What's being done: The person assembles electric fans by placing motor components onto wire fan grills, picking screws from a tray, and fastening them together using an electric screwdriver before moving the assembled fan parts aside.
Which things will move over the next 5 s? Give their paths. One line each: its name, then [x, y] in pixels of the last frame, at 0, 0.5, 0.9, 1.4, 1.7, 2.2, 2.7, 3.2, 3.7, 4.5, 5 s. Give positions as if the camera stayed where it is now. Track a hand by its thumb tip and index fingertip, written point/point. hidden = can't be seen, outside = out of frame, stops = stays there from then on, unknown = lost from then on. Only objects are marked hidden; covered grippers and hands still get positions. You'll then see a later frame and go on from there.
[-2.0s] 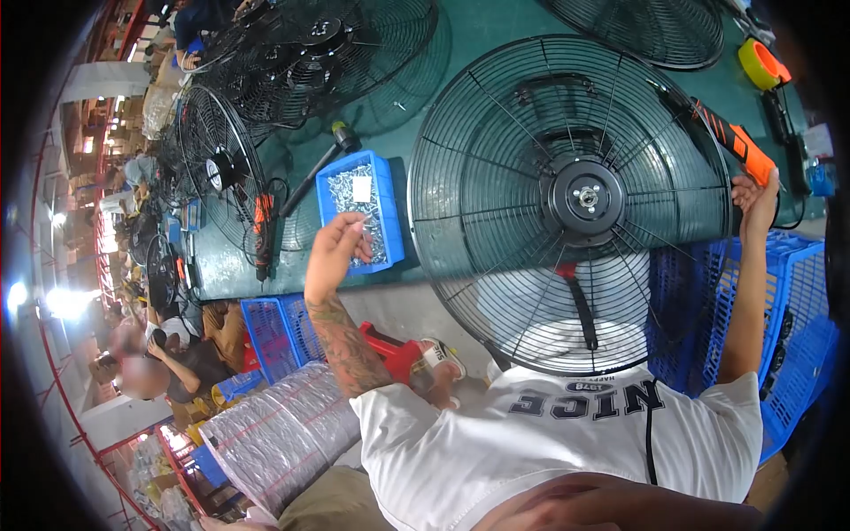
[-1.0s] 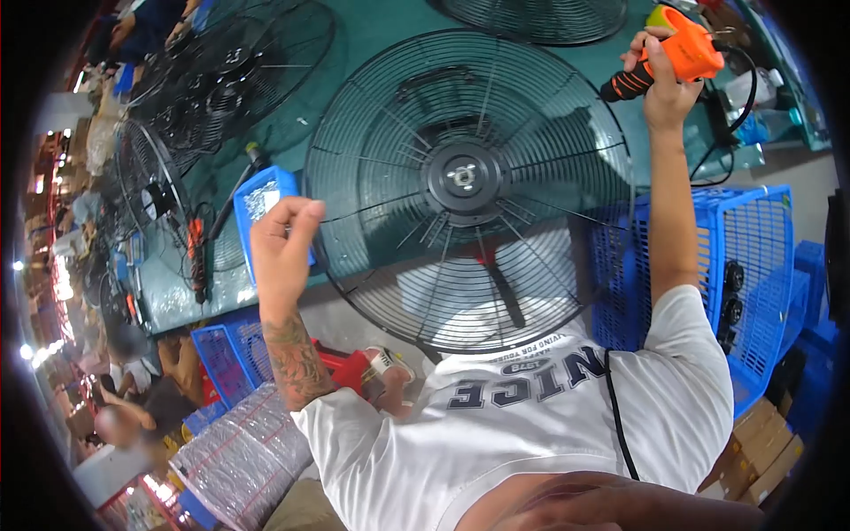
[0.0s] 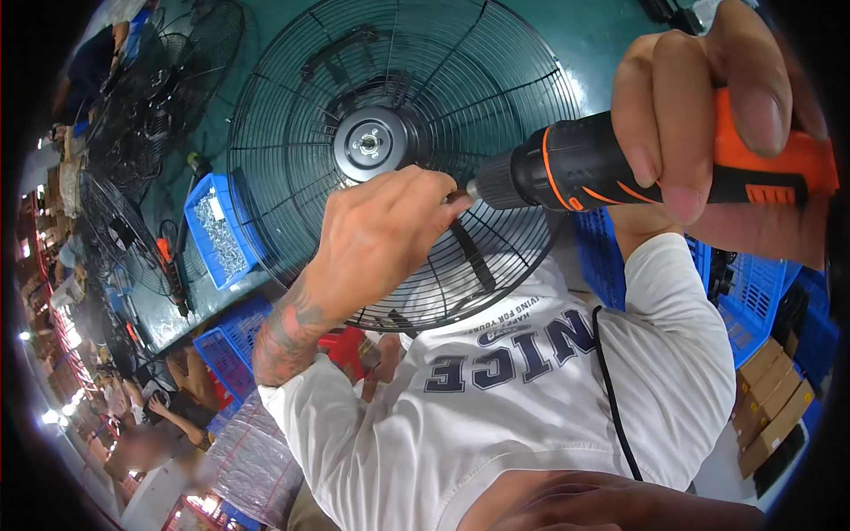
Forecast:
orange and black electric screwdriver: [657, 159] [608, 14] outside outside [297, 18] [277, 47] [269, 66] [233, 63] [188, 334] [207, 160] [209, 101]
black fan motor with bracket: [371, 143] [371, 143] [371, 143] [387, 148] [401, 140] [404, 142] [404, 141] [375, 143] stops
small silver screw: [452, 196] [442, 66] [437, 27] hidden hidden hidden hidden hidden hidden hidden hidden
small silver screw: hidden hidden hidden hidden hidden hidden hidden [314, 183] [417, 196] [311, 143] hidden
left hand: [459, 207]/[441, 196] [315, 186]/[309, 156] [204, 229]/[216, 211] [231, 202]/[242, 198] [236, 198]/[248, 194] [239, 198]/[247, 196] [237, 201]/[244, 193] [259, 221]/[265, 208] [341, 247]/[338, 238] [231, 259]/[221, 229] [225, 240]/[231, 220]

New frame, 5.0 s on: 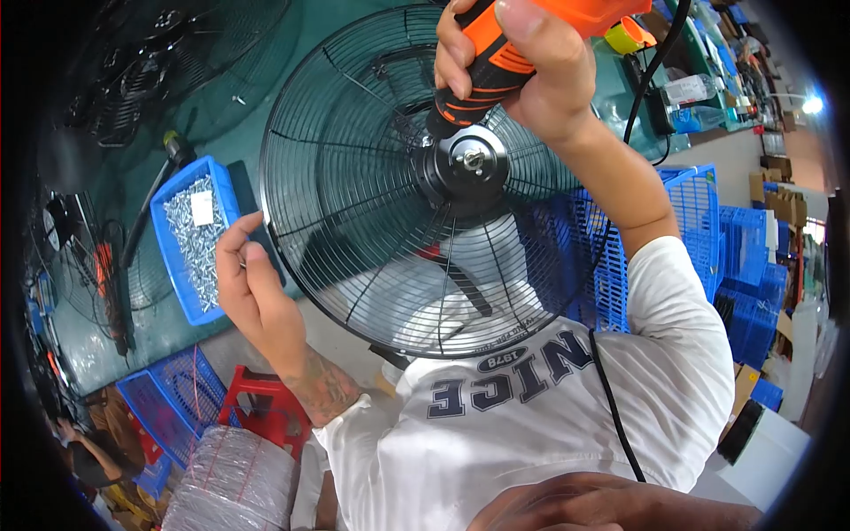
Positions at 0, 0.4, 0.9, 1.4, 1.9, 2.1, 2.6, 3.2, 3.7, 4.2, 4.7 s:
orange and black electric screwdriver: [518, 42] [523, 20] [470, 27] outside [813, 225] [805, 314] [700, 319] [570, 200] [542, 199] [575, 217] [640, 294]
small silver screw: hidden hidden hidden hidden hidden hidden [449, 245] [447, 205] stops
small silver screw: hidden hidden hidden hidden hidden hidden hidden hidden hidden [397, 259] [477, 279]
left hand: [247, 246]/[257, 219] [253, 231]/[261, 213] [244, 241]/[261, 226] [306, 226]/[296, 224] [446, 271]/[450, 251] [454, 277]/[450, 264] [474, 280]/[464, 274] [332, 250]/[342, 214] [373, 251]/[371, 235] [413, 263]/[401, 256] [488, 286]/[479, 274]
right hand: [517, 9]/outside [459, 32]/[431, 28] [435, 83]/[435, 76] [468, 45]/[448, 44] [820, 346]/[796, 291] [825, 320]/[782, 268] [800, 349]/[773, 269] [650, 257]/[534, 142] [609, 272]/[503, 183] [661, 270]/[558, 176] [741, 374]/[720, 344]

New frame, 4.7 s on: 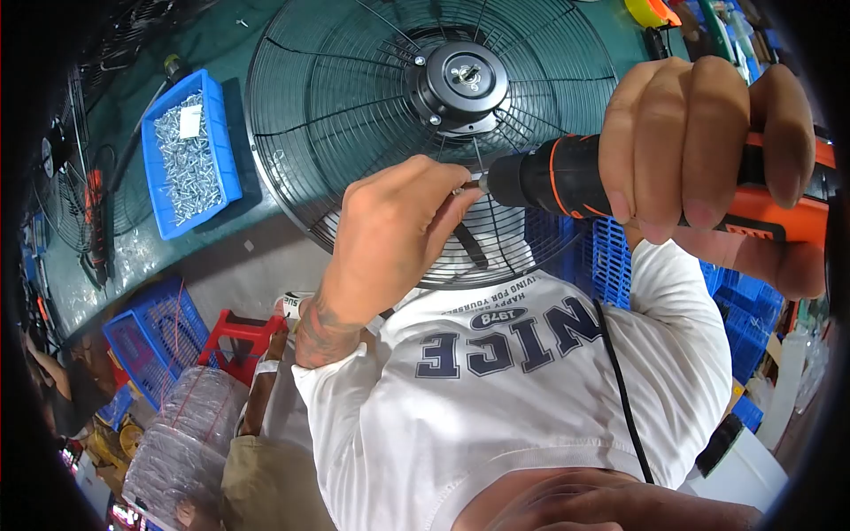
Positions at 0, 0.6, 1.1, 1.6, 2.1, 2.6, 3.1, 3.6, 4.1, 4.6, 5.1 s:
orange and black electric screwdriver: [657, 179] [669, 169] [663, 74] [644, 80] [630, 64] [678, 145] [641, 69] [606, 66] [604, 64] stops
round black wire fan grill: [445, 100] [445, 100] [445, 100] [434, 103] [443, 103] [450, 104] [333, 46] outside outside outside outside
black fan motor with bracket: [466, 77] [466, 77] [466, 77] [469, 79] [467, 83] [479, 83] [374, 13] hidden outside outside outside
small silver screw: [460, 189] [473, 177] [545, 79] hidden hidden hidden hidden hidden hidden hidden hidden
left hand: [472, 199]/[462, 182] [482, 200]/[467, 162] [276, 124]/[239, 109] [274, 136]/[244, 109] [280, 151]/[289, 115] [315, 164]/[328, 137] [160, 200]/[168, 140] unknown
right hand: [782, 323]/[779, 223] [781, 258]/[754, 138] [724, 101]/[643, 33] [717, 158]/[622, 51] [673, 80]/[591, 32] [698, 217]/[663, 141] [679, 86]/[650, 66] [644, 72]/[619, 67] [643, 70]/[617, 69] [643, 72]/[617, 69] [628, 70]/[598, 71]

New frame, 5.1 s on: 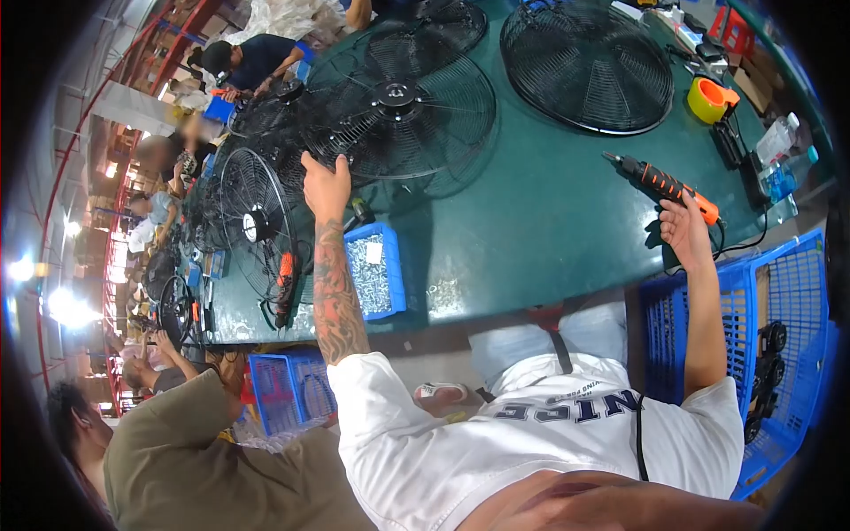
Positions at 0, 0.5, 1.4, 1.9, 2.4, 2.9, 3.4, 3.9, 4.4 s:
black fan motor with bracket: hidden hidden hidden [778, 369] [777, 370] [722, 260] [540, 265] [533, 260] [533, 258]
left hand: [342, 159]/[307, 154] [579, 353]/[580, 343] [547, 396]/[557, 391] [542, 397]/[558, 391] [534, 398]/[564, 382] [604, 331]/[611, 285] [550, 307]/[509, 259] [545, 301]/[499, 259] [546, 299]/[499, 259]
right hand: [685, 192]/[663, 202] [639, 225]/[640, 233] [780, 285]/[779, 288] [747, 369]/[765, 368] [777, 368]/[787, 379] [715, 310]/[756, 239] [565, 290]/[522, 240] [538, 292]/[529, 229] [538, 293]/[528, 229]

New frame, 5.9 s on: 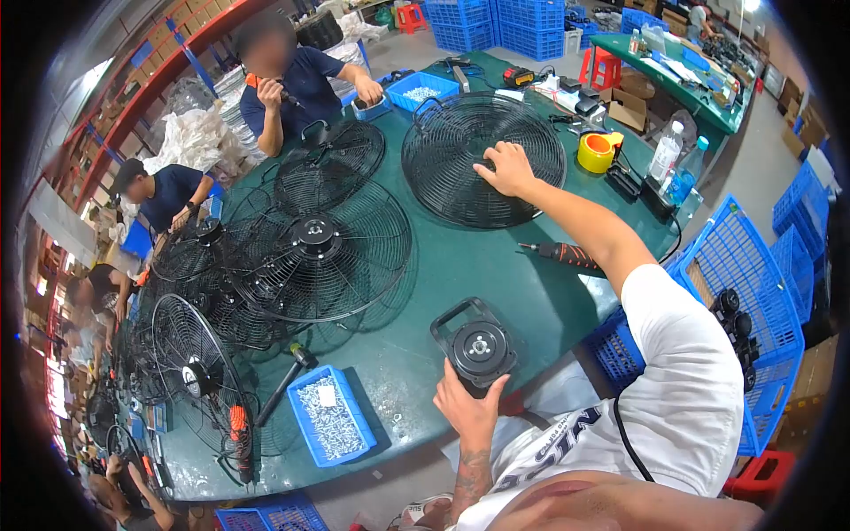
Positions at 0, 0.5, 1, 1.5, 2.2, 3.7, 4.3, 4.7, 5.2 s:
orange and black electric screwdriver: [571, 255] [571, 255] [571, 255] [571, 255] [571, 255] [623, 211] [614, 198] [638, 319] [626, 330]
round black wire fan grill: [483, 159] [476, 171] [474, 337] [483, 354] stops
left hand: [509, 379]/[447, 362] [490, 380]/[425, 364] [375, 433]/[395, 401] [383, 432]/[393, 396] [375, 444]/[387, 413] [314, 412]/[324, 425] [357, 405]/[357, 416] [540, 381]/[533, 373] [541, 393]/[537, 383]
right hand: [476, 169]/[488, 160] [491, 111]/[480, 139] [621, 216]/[548, 225] [589, 294]/[551, 274] [604, 264]/[574, 277] [644, 203]/[636, 196] [604, 192]/[595, 178] [719, 307]/[674, 279] [697, 327]/[645, 311]

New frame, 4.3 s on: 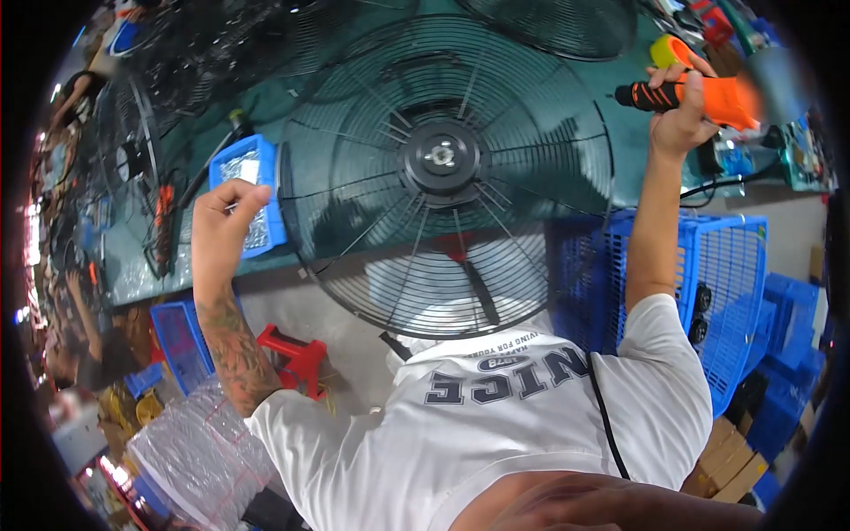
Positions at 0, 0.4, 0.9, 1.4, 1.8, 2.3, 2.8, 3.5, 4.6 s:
orange and black electric screwdriver: [693, 98] [693, 260] [666, 266] [669, 188] [573, 61] [551, 36] [398, 25] [355, 33] [456, 99]
round black wire fan grill: [445, 169] [445, 169] [445, 169] [445, 169] [445, 169] [448, 174] [436, 166] [426, 160] [414, 174]
small silver screw: hidden [503, 231] [504, 244] [528, 193] [555, 109] hidden hidden hidden hidden
left hand: [263, 189]/[260, 205] [505, 240]/[501, 224] [499, 258]/[499, 241] [443, 221]/[434, 186] [228, 187]/[248, 172] [257, 190]/[262, 223] [278, 190]/[277, 221] [281, 191]/[278, 220] [437, 215]/[415, 201]
right hand: [695, 78]/[689, 58] [785, 337]/[798, 248] [757, 336]/[746, 254] [769, 241]/[715, 139] outside/[543, 6] [498, 15]/[496, 24] [471, 20]/[449, 11] [497, 49]/[427, 37] [786, 80]/outside

